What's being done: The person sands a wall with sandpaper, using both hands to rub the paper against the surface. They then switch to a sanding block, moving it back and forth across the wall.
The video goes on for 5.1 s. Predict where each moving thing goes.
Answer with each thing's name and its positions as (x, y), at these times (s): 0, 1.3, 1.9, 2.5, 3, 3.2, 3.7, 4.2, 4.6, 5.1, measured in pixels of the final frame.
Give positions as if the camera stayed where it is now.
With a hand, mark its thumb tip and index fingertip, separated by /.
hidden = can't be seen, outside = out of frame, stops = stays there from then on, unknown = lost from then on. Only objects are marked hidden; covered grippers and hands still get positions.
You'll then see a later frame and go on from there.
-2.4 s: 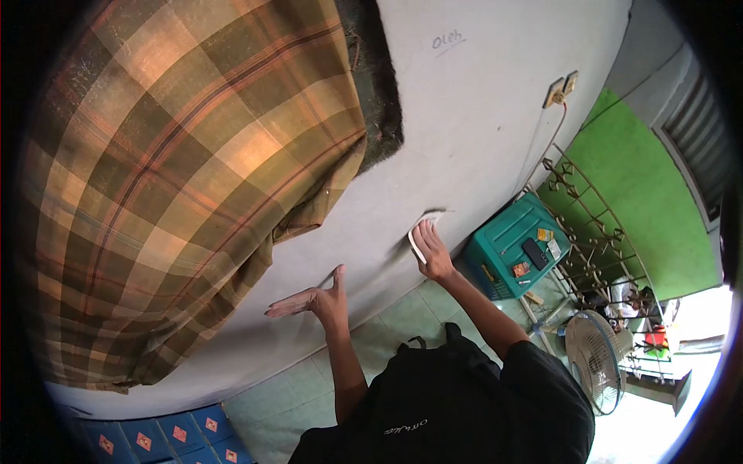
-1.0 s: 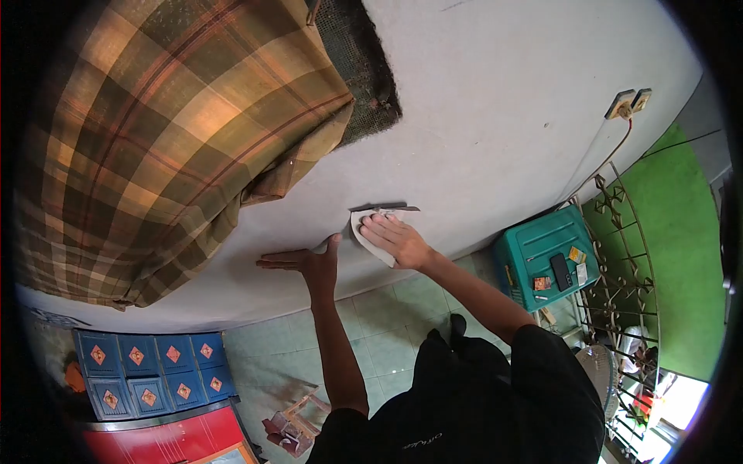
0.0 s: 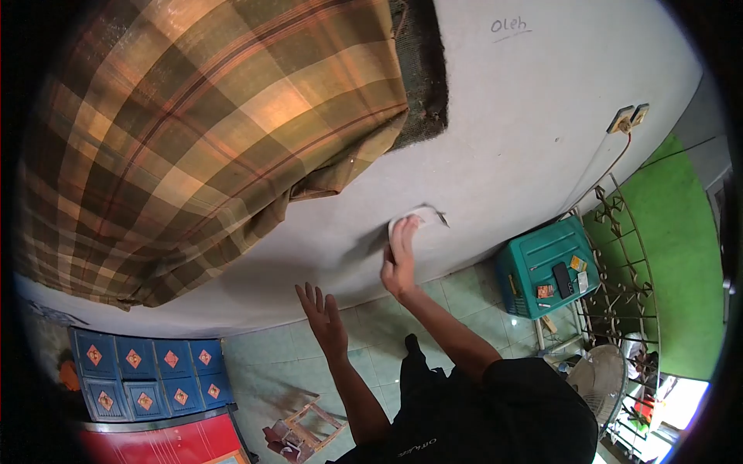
folded sandpaper sheet: (413, 222) (425, 245) (442, 247) (464, 241) (442, 241) (474, 235) (466, 234) (454, 237) (465, 237) (459, 227)
left hand: (328, 293)/(297, 283) (327, 270)/(329, 259) (342, 272)/(343, 258) (351, 273)/(347, 257) (352, 274)/(348, 257) (351, 276)/(348, 257) (351, 275)/(348, 256) (353, 276)/(349, 256) (353, 273)/(349, 257) (365, 262)/(366, 249)
right hand: (391, 250)/(401, 216) (440, 231)/(422, 228) (452, 238)/(448, 234) (477, 233)/(465, 225) (456, 232)/(451, 227) (487, 225)/(474, 220) (479, 224)/(463, 221) (468, 228)/(461, 224) (477, 229)/(467, 223) (475, 216)/(461, 208)

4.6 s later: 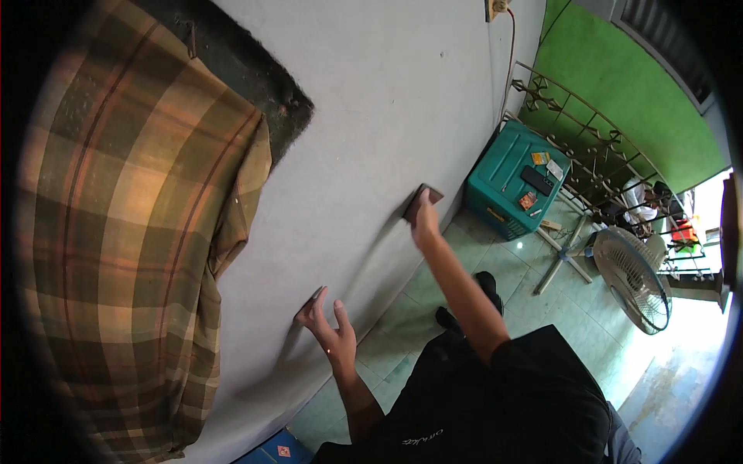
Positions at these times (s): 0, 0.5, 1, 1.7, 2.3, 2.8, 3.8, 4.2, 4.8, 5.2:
folded sandpaper sheet: (421, 202) (407, 195) (397, 191) (415, 193) (392, 180) (389, 179) (384, 177) (386, 182) (379, 183) (391, 194)
left hand: (338, 301)/(324, 289) (338, 285)/(332, 273) (339, 276)/(331, 264) (342, 274)/(331, 262) (347, 271)/(336, 259) (349, 270)/(338, 257) unknown
right hand: (427, 187)/(416, 188) (414, 176)/(397, 178) (403, 169)/(388, 177) (421, 171)/(403, 179) (399, 157)/(374, 173) (393, 154)/(368, 173) (367, 176)/(379, 159) (365, 198)/(372, 169) (348, 211)/(362, 171) (367, 216)/(379, 184)

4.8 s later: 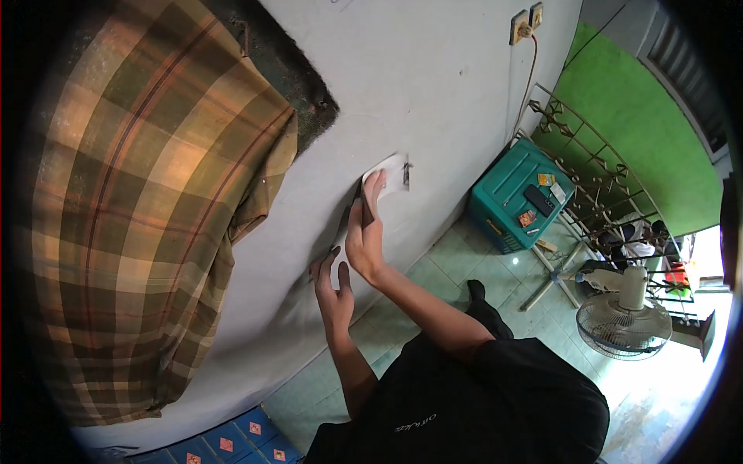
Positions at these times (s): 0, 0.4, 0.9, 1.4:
folded sandpaper sheet: (385, 182) (395, 193) (419, 221) (402, 237)
left hand: (342, 263)/(338, 248) (315, 285)/(312, 273) (321, 280)/(320, 271) (327, 279)/(325, 270)
right hand: (354, 203)/(372, 169) (371, 210)/(386, 182) (420, 214)/(419, 214) (403, 226)/(397, 225)

